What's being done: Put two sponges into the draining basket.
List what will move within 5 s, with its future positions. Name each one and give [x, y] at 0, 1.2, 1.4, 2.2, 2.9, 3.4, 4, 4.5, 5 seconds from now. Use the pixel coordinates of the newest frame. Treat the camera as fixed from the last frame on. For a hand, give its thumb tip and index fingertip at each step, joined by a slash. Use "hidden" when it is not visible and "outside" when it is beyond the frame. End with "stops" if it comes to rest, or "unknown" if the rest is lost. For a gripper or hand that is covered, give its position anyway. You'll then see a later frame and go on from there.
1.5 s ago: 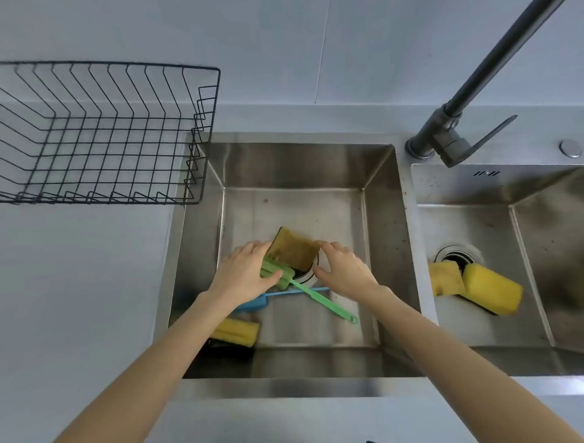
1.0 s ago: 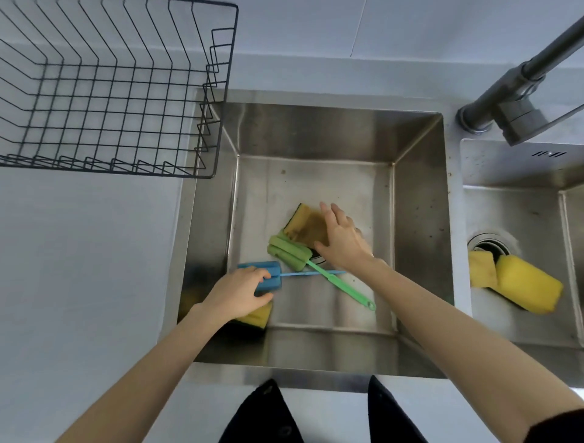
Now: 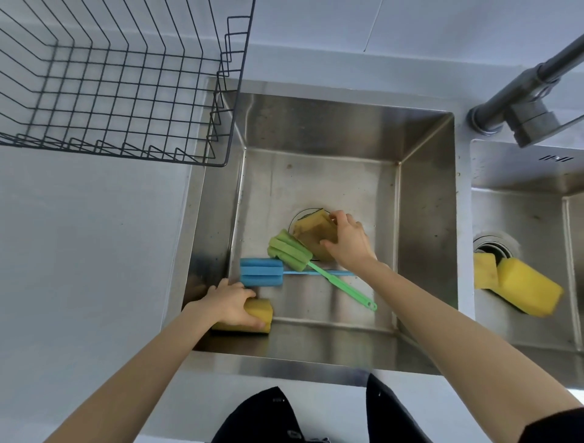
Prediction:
brownish worn sponge: [316, 233] [322, 240] [312, 235] [238, 129] [179, 50] [186, 73] [195, 62] [191, 64] [191, 66]
yellow sponge: [246, 315] [248, 290] [225, 277] [86, 176] [41, 72] [61, 78] [73, 72] [130, 58] [144, 63]
left hand: [266, 322]/[259, 293] [266, 276]/[224, 234] [251, 258]/[204, 220] [66, 134]/[64, 115] [26, 37]/[25, 35] [45, 46]/[45, 46] [55, 40]/[53, 41] [118, 30]/[107, 32] [158, 64]/[126, 25]
right hand: [323, 240]/[331, 215] [327, 237]/[346, 213] [318, 230]/[337, 205] [236, 105]/[266, 94] [164, 21]/[201, 18] [176, 39]/[196, 26] [200, 94]/[170, 50] [180, 90]/[173, 30] [179, 90]/[173, 32]

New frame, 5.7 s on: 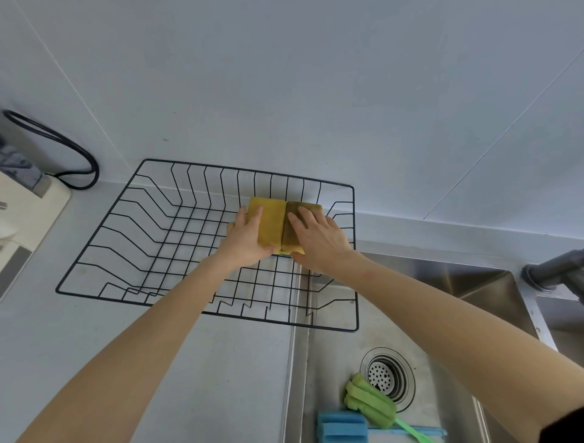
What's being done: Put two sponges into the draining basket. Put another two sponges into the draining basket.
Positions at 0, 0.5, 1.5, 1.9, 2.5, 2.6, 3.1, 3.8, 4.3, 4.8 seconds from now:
yellow sponge with dark spots: hidden hidden [558, 430] [558, 430] [558, 430] [558, 430] [558, 430] [563, 442] outside outside
left hand: [276, 247]/[258, 201] [293, 246]/[275, 191] [580, 386]/[556, 292] outside outside outside outside/[573, 388] [575, 442]/[545, 403] outside outside
right hand: [290, 251]/[290, 208] [315, 254]/[316, 204] outside outside outside outside outside outside outside outside

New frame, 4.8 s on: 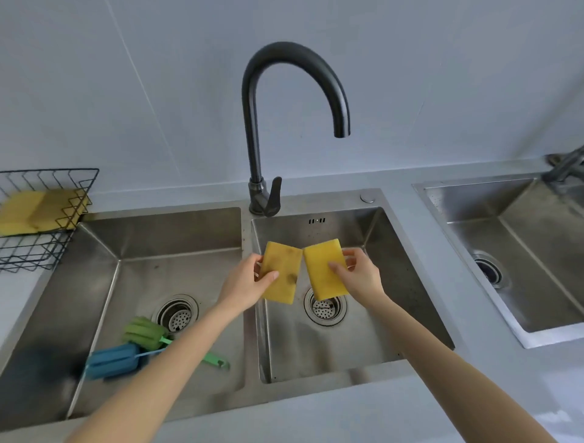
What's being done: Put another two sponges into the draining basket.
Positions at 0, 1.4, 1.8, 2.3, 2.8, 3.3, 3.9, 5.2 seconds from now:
yellow sponge with dark spots: [280, 272] outside outside outside outside outside outside outside
bright yellow sponge: [326, 269] [37, 240] [3, 218] outside outside outside outside outside
left hand: [278, 269]/[263, 257] outside outside outside outside outside outside outside
right hand: [329, 259]/[340, 249] [36, 225]/[68, 220] outside/[33, 199] outside outside outside outside outside

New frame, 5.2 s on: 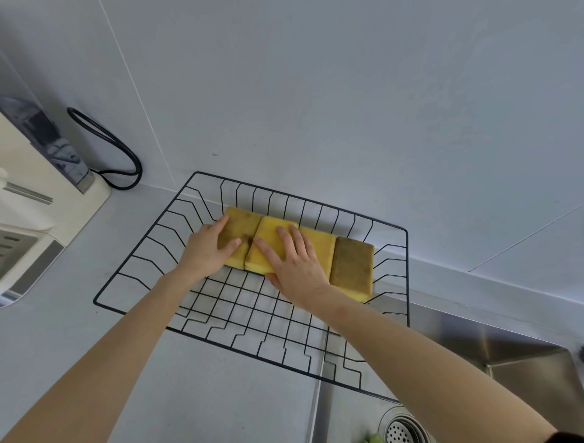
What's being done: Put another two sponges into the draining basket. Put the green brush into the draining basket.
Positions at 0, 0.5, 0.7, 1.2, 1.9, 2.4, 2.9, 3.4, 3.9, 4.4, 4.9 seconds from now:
green sponge brush: [372, 439] [372, 439] [372, 439] [372, 439] [372, 439] [372, 439] [372, 439] outside outside outside [471, 430]
left hand: [239, 239]/[224, 212] [241, 236]/[223, 210] [248, 237]/[229, 206] [300, 257]/[289, 214] [514, 424]/[492, 342] outside/[501, 414] outside outside outside outside outside
right hand: [264, 269]/[257, 231] [269, 272]/[266, 228] [281, 273]/[279, 228] [364, 295]/[366, 238] [520, 439]/[523, 362] outside/[525, 420] outside outside outside outside outside

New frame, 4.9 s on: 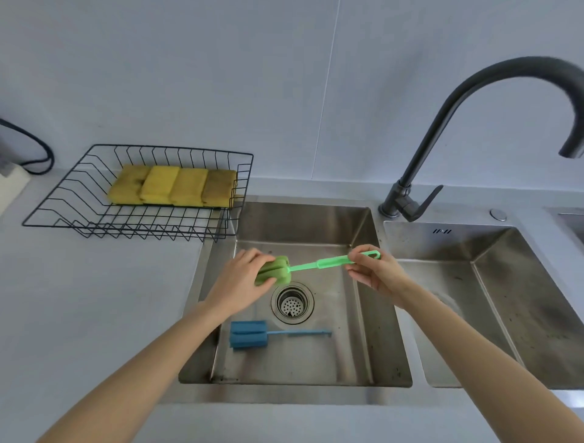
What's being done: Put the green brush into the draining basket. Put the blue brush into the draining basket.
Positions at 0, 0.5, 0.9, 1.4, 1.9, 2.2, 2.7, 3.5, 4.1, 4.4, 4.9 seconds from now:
green sponge brush: [310, 266] [288, 219] [250, 194] [234, 194] [234, 199] [235, 198] [228, 195] stops
left hand: [277, 274]/[276, 252] [245, 227]/[245, 205] [205, 195]/[206, 179] [199, 199]/[198, 187] [201, 205]/[198, 193] [202, 208]/[199, 190] [237, 206]/[238, 186] [278, 290]/[278, 270] [266, 335]/[267, 315] [261, 335]/[267, 313] [266, 322]/[272, 309]
right hand: [349, 254]/[351, 252] [335, 204]/[333, 202] [297, 184]/[293, 179] [279, 176]/[271, 174] [273, 182]/[269, 179] [268, 194]/[270, 195] [279, 220]/[280, 212] [309, 289]/[306, 278] [310, 331]/[304, 324] [312, 332]/[304, 327] [322, 319]/[315, 318]

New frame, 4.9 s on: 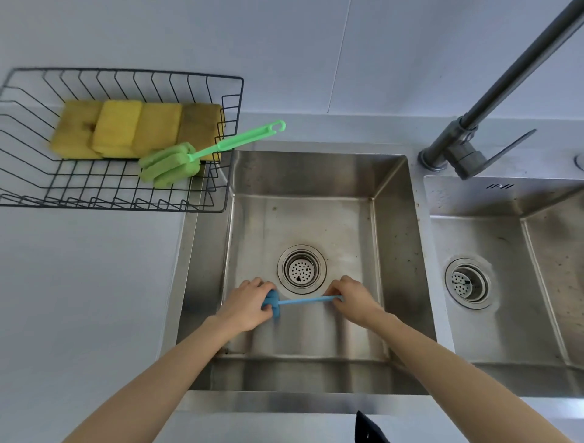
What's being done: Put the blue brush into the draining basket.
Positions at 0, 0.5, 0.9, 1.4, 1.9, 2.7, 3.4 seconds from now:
blue sponge brush: [288, 301] [300, 278] [297, 258] [225, 177] [201, 155] [202, 177] [200, 179]
left hand: [271, 303]/[277, 284] [272, 286]/[275, 265] [261, 275]/[263, 253] [178, 191]/[180, 162] [158, 163]/[164, 144] [165, 185]/[168, 169] [165, 192]/[165, 168]
right hand: [336, 295]/[327, 291] [345, 256]/[345, 249] [356, 216]/[354, 204] [321, 136]/[321, 132] [284, 129]/[281, 125] [268, 162]/[261, 159] [261, 168]/[257, 160]

